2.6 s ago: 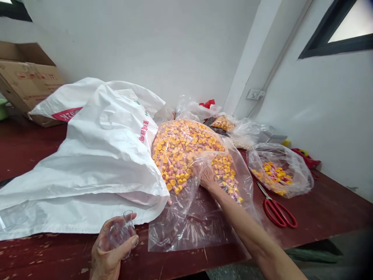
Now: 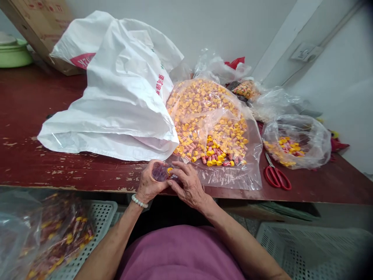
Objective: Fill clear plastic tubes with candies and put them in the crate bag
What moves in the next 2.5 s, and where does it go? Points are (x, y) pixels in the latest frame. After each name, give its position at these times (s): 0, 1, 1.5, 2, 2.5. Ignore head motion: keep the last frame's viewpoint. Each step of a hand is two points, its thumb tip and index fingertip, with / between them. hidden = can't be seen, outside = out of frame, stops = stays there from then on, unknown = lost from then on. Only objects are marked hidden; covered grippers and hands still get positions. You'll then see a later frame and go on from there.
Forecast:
yellow-capped pink candy: hidden (176, 156) (166, 164) stops
right hand: (171, 181)/(169, 172) (175, 160)/(174, 155) (176, 168)/(170, 166) (194, 159)/(188, 155) (179, 163)/(178, 160)

